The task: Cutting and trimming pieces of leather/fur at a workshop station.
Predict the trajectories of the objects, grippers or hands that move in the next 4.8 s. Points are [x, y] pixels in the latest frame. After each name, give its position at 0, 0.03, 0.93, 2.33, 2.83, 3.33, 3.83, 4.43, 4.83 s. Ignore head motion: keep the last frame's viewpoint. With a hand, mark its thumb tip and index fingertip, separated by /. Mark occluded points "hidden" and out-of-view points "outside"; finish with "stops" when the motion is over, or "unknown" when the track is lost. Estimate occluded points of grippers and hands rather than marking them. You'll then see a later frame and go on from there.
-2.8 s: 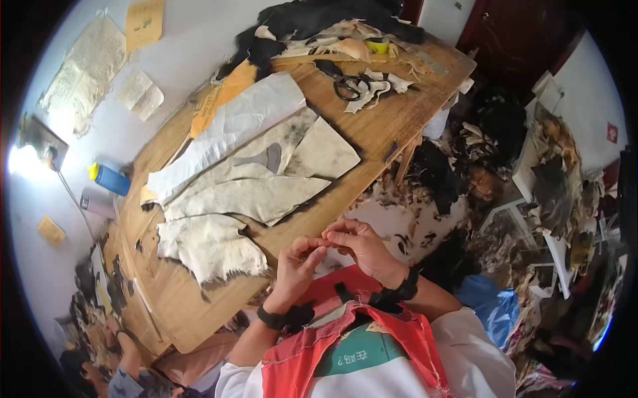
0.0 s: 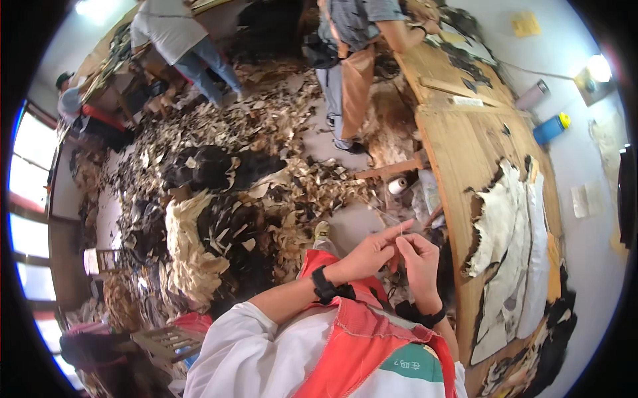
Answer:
needle with white thread: [397, 242] [401, 243] [401, 258] [390, 270] [385, 270] [396, 270] [397, 272] [400, 271] [401, 269]
left hand: [393, 249]/[409, 223] [397, 252]/[414, 225] [355, 262]/[363, 264] [382, 265]/[384, 265] [377, 270]/[382, 265] [391, 267]/[389, 268] [389, 276]/[394, 275] [390, 277]/[400, 273] [394, 277]/[402, 273]
right hand: [402, 239]/[397, 242] [403, 241]/[398, 243] [453, 240]/[443, 245] [398, 277]/[394, 281] [389, 278]/[390, 278] [402, 278]/[406, 273] [403, 278]/[405, 277] [405, 277]/[409, 279] [408, 275]/[410, 275]

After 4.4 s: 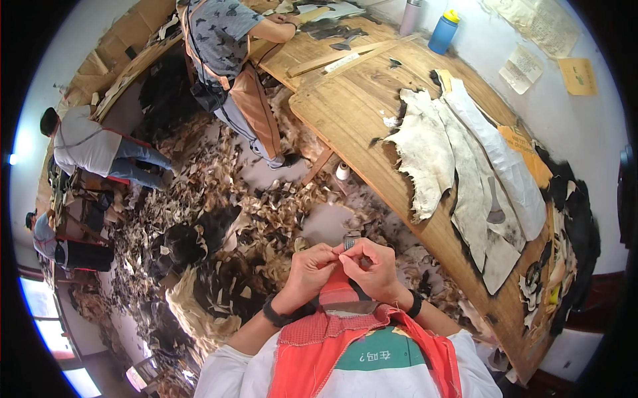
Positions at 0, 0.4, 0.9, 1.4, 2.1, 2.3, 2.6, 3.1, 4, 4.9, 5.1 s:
needle with white thread: [339, 255] [339, 252] [379, 226] [378, 288] [222, 246] [198, 269] [186, 291] [182, 282] [210, 235] [327, 235] [392, 261]
left hand: [337, 264]/[343, 256] [340, 262]/[346, 255] [262, 241]/[262, 248] [221, 250]/[226, 245] [107, 296]/[110, 293] [111, 333]/[113, 331] [99, 312]/[100, 313] [103, 309]/[104, 303] [182, 252]/[182, 255] [309, 231]/[313, 228] [323, 226]/[329, 222]
right hand: [344, 258]/[348, 258] [346, 255]/[348, 254] [535, 228]/[537, 220] [562, 289]/[561, 283] [358, 178]/[360, 179] [367, 189]/[366, 185] [393, 206]/[400, 204] [409, 183]/[401, 187] [286, 202]/[282, 191] [350, 236]/[347, 233] [423, 263]/[423, 262]

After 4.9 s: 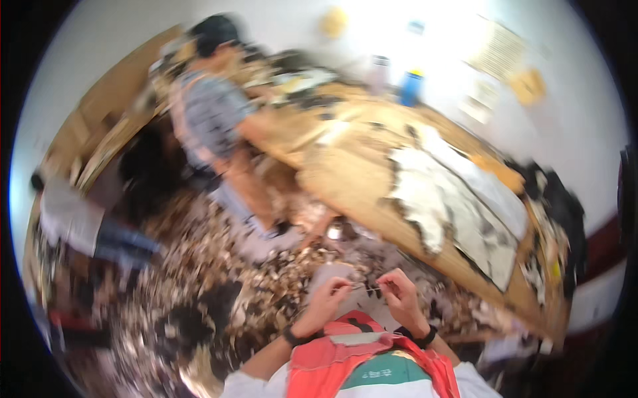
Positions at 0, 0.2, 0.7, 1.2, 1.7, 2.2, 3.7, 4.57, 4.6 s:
needle with white thread: [366, 289] [421, 294] [502, 312] [454, 197] [441, 198] [444, 198] [443, 190] [427, 352] [424, 355]
left hand: [349, 289]/[350, 285] [359, 282]/[361, 278] [409, 217]/[411, 211] [430, 190]/[441, 189] [431, 194]/[438, 193] [435, 199]/[439, 197] [433, 198]/[436, 196] stops
right hand: [386, 284]/[384, 282] [446, 288]/[445, 287] [519, 306]/[518, 307] [455, 201]/[459, 202] [441, 202]/[446, 201] [446, 200]/[447, 204] [443, 200]/[444, 197] [466, 395]/[462, 397] outside

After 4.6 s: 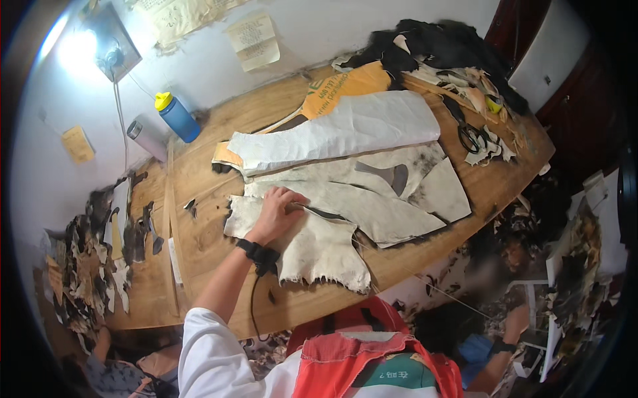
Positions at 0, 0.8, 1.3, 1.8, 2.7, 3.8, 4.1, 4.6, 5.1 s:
needle with white thread: [449, 296] [320, 216] [333, 247] [303, 232] [307, 233] [301, 235] [309, 219] [294, 237] [305, 232]
left hand: [301, 213]/[305, 201] [305, 208]/[309, 204] [305, 209]/[308, 205] [305, 210]/[306, 205] [312, 206]/[310, 203] [303, 207]/[306, 205] [305, 228]/[311, 219] [304, 214]/[305, 213] [305, 208]/[306, 205]
right hand: [513, 297]/[513, 299] [329, 228]/[336, 229] [348, 276]/[358, 276] [296, 261]/[299, 259] [309, 251]/[317, 251] [295, 283]/[301, 282] [315, 224]/[315, 227] [297, 250]/[303, 250] [306, 256]/[314, 258]

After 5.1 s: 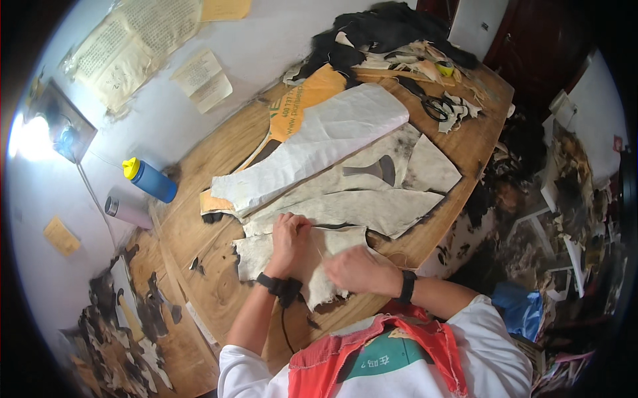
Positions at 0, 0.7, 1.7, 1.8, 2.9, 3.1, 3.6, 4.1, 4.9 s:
needle with white thread: [319, 251] [338, 245] [491, 225] [495, 227] hidden hidden hidden hidden hidden
fan-shaped metal fur knife: [375, 170] [375, 170] [375, 170] [375, 170] [375, 170] [375, 170] [375, 170] [351, 173] hidden
left hand: [309, 228]/[309, 224] [307, 232]/[309, 229] [342, 263]/[326, 226] [346, 263]/[327, 227] [365, 251]/[331, 238] [371, 246]/[337, 234] [352, 252]/[315, 243] [335, 288]/[302, 283] [316, 269]/[291, 276]
right hand: [328, 272]/[336, 271] [354, 258]/[361, 256] [509, 191]/[510, 191] [521, 188]/[522, 188] [509, 119]/[507, 113] [502, 96]/[503, 91] [377, 175]/[363, 164] [358, 168]/[345, 165] [304, 164]/[298, 166]

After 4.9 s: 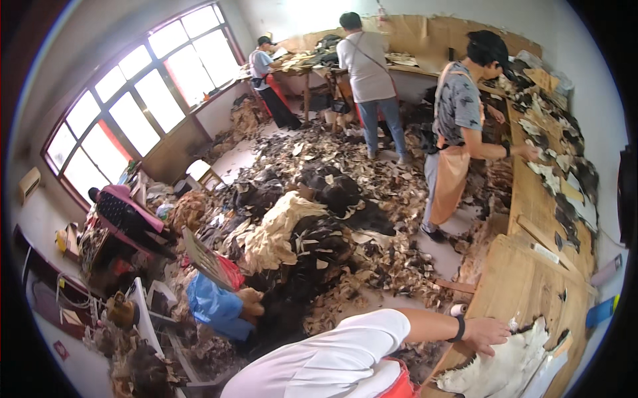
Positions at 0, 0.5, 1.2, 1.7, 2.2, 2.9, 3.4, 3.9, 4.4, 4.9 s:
fan-shaped metal fur knife: hidden hidden hidden hidden hidden [525, 390] [527, 372] [529, 370] [524, 367] [526, 356]
orange vest pattern with white back: [548, 366] [554, 358] [521, 395] outside outside outside stops
left hand: [487, 357]/[503, 340] [492, 358]/[503, 341] [497, 352]/[506, 337] [498, 347]/[514, 333] [514, 360]/[532, 344] [541, 326]/[543, 319] [534, 348]/[534, 350] [528, 353]/[530, 353] [530, 356]/[531, 356] [543, 348]/[543, 348]

